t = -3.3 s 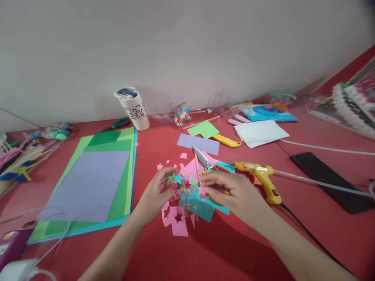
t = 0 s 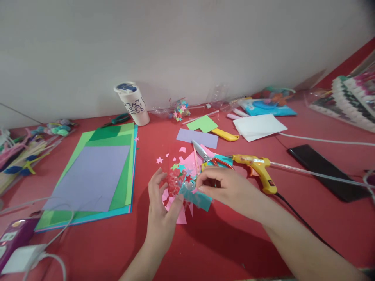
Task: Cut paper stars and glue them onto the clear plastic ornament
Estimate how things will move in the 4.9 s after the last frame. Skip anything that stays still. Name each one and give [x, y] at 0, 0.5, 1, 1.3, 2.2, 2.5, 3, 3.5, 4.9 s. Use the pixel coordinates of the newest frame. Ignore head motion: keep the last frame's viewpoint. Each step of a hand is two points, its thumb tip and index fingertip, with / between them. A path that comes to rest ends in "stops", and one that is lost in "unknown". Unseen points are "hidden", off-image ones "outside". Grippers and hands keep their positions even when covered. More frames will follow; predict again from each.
yellow hot glue gun: [256, 166] [256, 166] [256, 166] [257, 164] [229, 190] [236, 185] [258, 204] [252, 205] [254, 204]
small pink paper star: [195, 190] [192, 185] hidden hidden [208, 212] [210, 207] [185, 192] stops
left hand: [177, 192]/[168, 176] [184, 192]/[187, 191] [179, 188]/[182, 192] [177, 188]/[180, 193] [193, 226]/[210, 223] [204, 213]/[206, 217] [179, 192]/[181, 201] [176, 193]/[179, 203] [179, 193]/[181, 204]
right hand: [201, 188]/[200, 192] [200, 188]/[197, 189] [230, 164]/[233, 168] [255, 169]/[269, 173] [211, 210]/[215, 213] [215, 205]/[219, 212] [234, 211]/[232, 203] [235, 211]/[239, 220] [239, 210]/[246, 234]

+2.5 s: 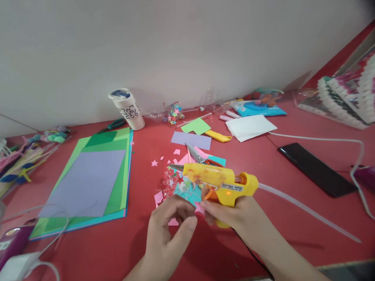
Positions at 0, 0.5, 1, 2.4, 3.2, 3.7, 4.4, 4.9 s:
yellow hot glue gun: [221, 183] [242, 201] [237, 202] [240, 202] [240, 198] [244, 173] [236, 169] [236, 169]
small pink paper star: [199, 207] [175, 192] [173, 192] [174, 191] [178, 190] [182, 196] [190, 205] [194, 197]
left hand: [193, 212]/[194, 216] [169, 193]/[171, 202] [167, 194]/[169, 204] [168, 194]/[170, 205] [169, 196]/[174, 206] [178, 198]/[178, 208] [186, 205]/[184, 216] [176, 198]/[178, 205]
right hand: [204, 204]/[207, 211] [220, 209]/[221, 201] [222, 209]/[227, 218] [227, 208]/[235, 231] [222, 207]/[221, 207] [239, 178]/[261, 193] [211, 204]/[206, 208] [204, 198]/[199, 202]

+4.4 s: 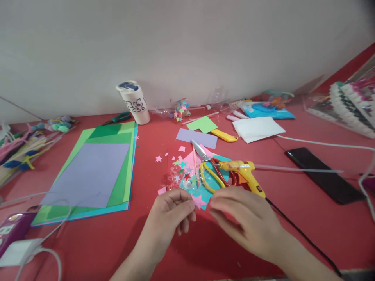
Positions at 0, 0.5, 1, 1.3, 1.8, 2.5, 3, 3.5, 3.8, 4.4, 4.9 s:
small pink paper star: [198, 201] [204, 195] [202, 195] [201, 198] [201, 198] [201, 199] [201, 198] [202, 199] [201, 199] [196, 193] [194, 191]
left hand: [194, 202]/[192, 212] [183, 193]/[185, 201] [185, 191]/[193, 191] [185, 193]/[195, 191] [187, 194]/[193, 187] [187, 191]/[195, 190] [187, 191]/[194, 190] [187, 192]/[195, 192] [186, 192]/[194, 191] [188, 189]/[194, 187] [189, 190]/[193, 189]
right hand: [220, 202]/[215, 205] [214, 195]/[208, 199] [209, 190]/[202, 195] [207, 189]/[204, 197] [205, 187]/[201, 191] [204, 189]/[200, 190] [203, 189]/[199, 190] [203, 189]/[198, 189] [207, 192]/[200, 187] [202, 184]/[199, 184] [201, 182]/[201, 188]

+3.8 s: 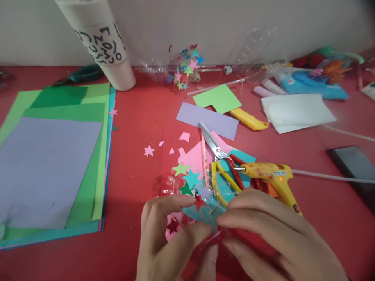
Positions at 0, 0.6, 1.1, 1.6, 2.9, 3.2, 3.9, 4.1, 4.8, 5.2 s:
clear plastic ornament with stars: [193, 201] [196, 203] [195, 203] [196, 203] [200, 204] [197, 217] [192, 219] [197, 222] [208, 225] [204, 217]
small pink paper star: [216, 235] [208, 225] [204, 221] [206, 222] [201, 216] [203, 221] hidden hidden [226, 234] [222, 227]
left hand: [194, 231]/[209, 235] [198, 227]/[213, 232] [198, 226]/[209, 231] [197, 225]/[208, 231] [199, 234]/[205, 232] [154, 230]/[146, 196] [138, 215]/[151, 191] [153, 215]/[157, 190] [176, 240]/[177, 204] [176, 246]/[176, 219]
right hand: [233, 236]/[222, 226] [227, 224]/[222, 227] [226, 222]/[226, 237] [227, 226]/[225, 236] [252, 194]/[247, 201] [248, 193]/[232, 186] [227, 219]/[212, 209] [229, 223]/[219, 218] [234, 212]/[222, 193] [229, 206]/[218, 191]

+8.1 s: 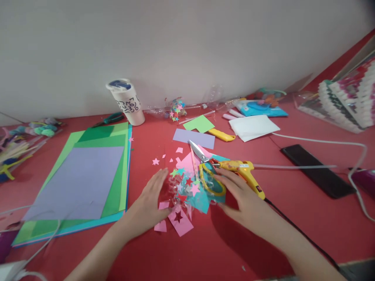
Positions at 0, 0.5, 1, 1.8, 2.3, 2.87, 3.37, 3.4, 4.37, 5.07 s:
clear plastic ornament with stars: [185, 187] [193, 188] [199, 202] [188, 185] [184, 179] [186, 175] [184, 177] [184, 177] [184, 174] [182, 178]
yellow hot glue gun: [241, 169] [241, 169] [241, 169] [241, 169] [241, 169] [241, 169] [240, 169] [240, 169] [219, 159] [214, 164]
small pink paper star: [195, 189] [211, 191] [220, 208] [193, 199] [185, 187] [183, 190] [190, 187] stops
left hand: [169, 205]/[167, 172] [184, 204]/[179, 173] [185, 213]/[176, 175] [178, 194]/[177, 164] [162, 188]/[170, 164] [169, 175]/[171, 162] [167, 182]/[171, 167] [167, 183]/[171, 168] [167, 179]/[170, 166] [153, 164]/[155, 161]
right hand: [219, 199]/[211, 176] [198, 202]/[199, 169] [202, 213]/[204, 168] [198, 207]/[197, 169] [204, 203]/[201, 171] [205, 197]/[200, 173] unknown

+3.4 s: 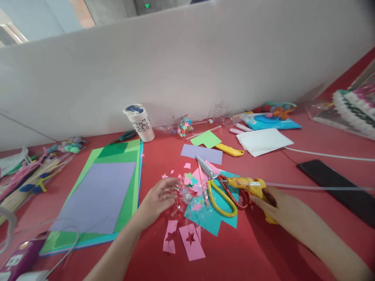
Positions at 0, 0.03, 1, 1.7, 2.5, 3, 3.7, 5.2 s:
yellow hot glue gun: [252, 187] [252, 187] [226, 177] [221, 182] [223, 180] [230, 178] [236, 178] [236, 194]
small pink paper star: [164, 176] [164, 176] [164, 176] [164, 177] [166, 179] [166, 181] [164, 181] [200, 212]
left hand: [175, 199]/[179, 184] [175, 200]/[179, 185] [175, 197]/[178, 183] [162, 180]/[164, 177] [161, 180]/[164, 181] [163, 180]/[164, 181] [160, 183]/[165, 180] [201, 211]/[195, 205]

